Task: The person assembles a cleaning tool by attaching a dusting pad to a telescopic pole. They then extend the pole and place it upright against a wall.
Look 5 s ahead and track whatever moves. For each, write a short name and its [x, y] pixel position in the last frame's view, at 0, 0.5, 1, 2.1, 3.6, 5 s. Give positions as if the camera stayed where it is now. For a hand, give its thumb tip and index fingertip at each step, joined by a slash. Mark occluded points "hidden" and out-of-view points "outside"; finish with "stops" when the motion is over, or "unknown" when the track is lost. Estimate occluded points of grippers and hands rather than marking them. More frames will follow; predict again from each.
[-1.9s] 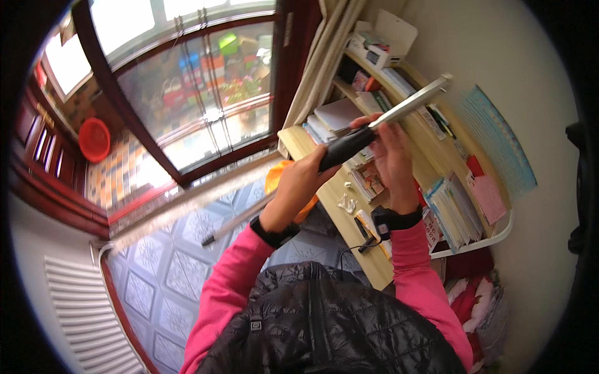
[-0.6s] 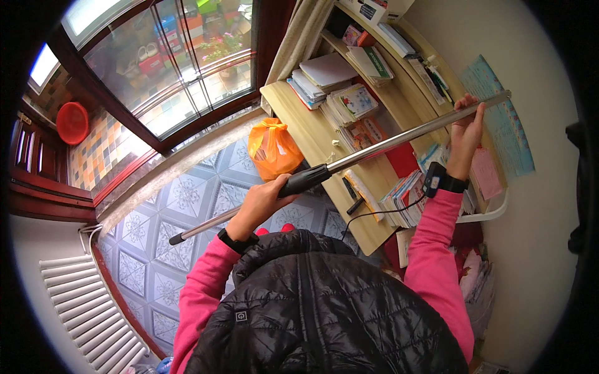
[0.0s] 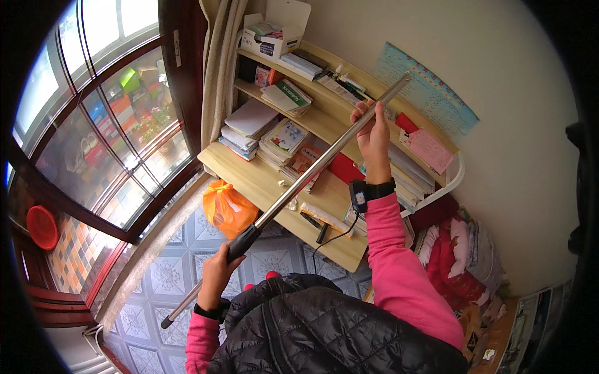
silver telescopic pole with black collar: [244, 240] [247, 234] [250, 228] [247, 229] [253, 219] [262, 195]
left hand: [243, 258]/[230, 248] [249, 250]/[234, 242] [253, 244]/[239, 231] [249, 246]/[237, 229] [250, 238]/[239, 231] [254, 213]/[242, 209]
right hand: [383, 103]/[370, 103] [370, 104]/[356, 105] [364, 99]/[349, 99] [294, 168]/[277, 159] [258, 196]/[255, 195] [278, 174]/[275, 169]

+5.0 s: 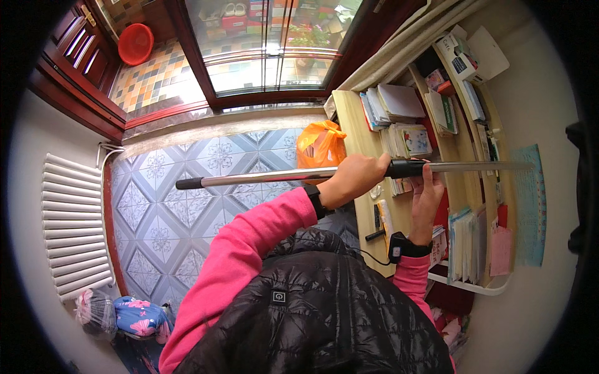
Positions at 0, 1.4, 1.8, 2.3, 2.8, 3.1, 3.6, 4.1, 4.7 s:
silver telescopic pole with black collar: [401, 168] hidden hidden hidden hidden hidden hidden hidden [482, 144]
left hand: [382, 175]/[376, 163] [424, 184]/[424, 174] [525, 169]/[516, 155] unknown

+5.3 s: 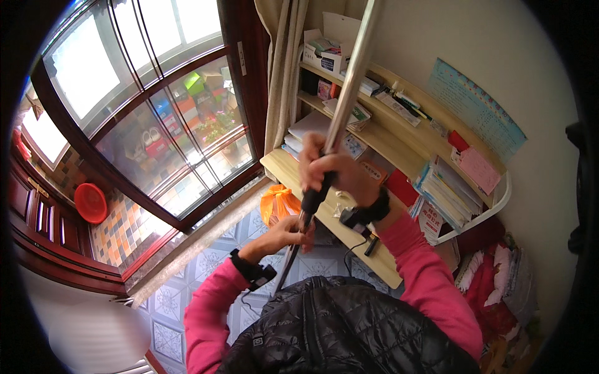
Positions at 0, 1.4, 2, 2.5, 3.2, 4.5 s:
silver telescopic pole with black collar: [314, 194] [289, 215] [273, 216] [307, 235] [322, 239] [326, 254]
black plastic tube adapter: hidden [362, 230] [362, 230] [361, 227] [364, 190] [360, 196]
left hand: [308, 238]/[306, 234] [260, 261]/[252, 236] [277, 206]/[276, 215] [312, 237]/[310, 240] [325, 242]/[319, 241] [327, 255]/[321, 256]
right hand: [318, 159]/[318, 159] [269, 209]/[280, 223] [327, 253]/[322, 250] [365, 240]/[366, 238] [366, 203]/[365, 204] [359, 210]/[359, 212]

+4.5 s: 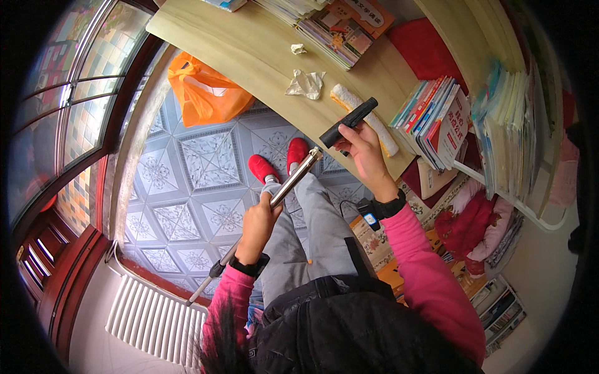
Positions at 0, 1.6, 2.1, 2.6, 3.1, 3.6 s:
black plastic tube adapter: [348, 122] [344, 122] [345, 123] [344, 125] [406, 118] [371, 123]
right hand: [342, 126]/[341, 124] [337, 127]/[337, 125] [337, 125]/[338, 126] [334, 127]/[336, 128] [401, 115]/[397, 118] [364, 124]/[362, 124]

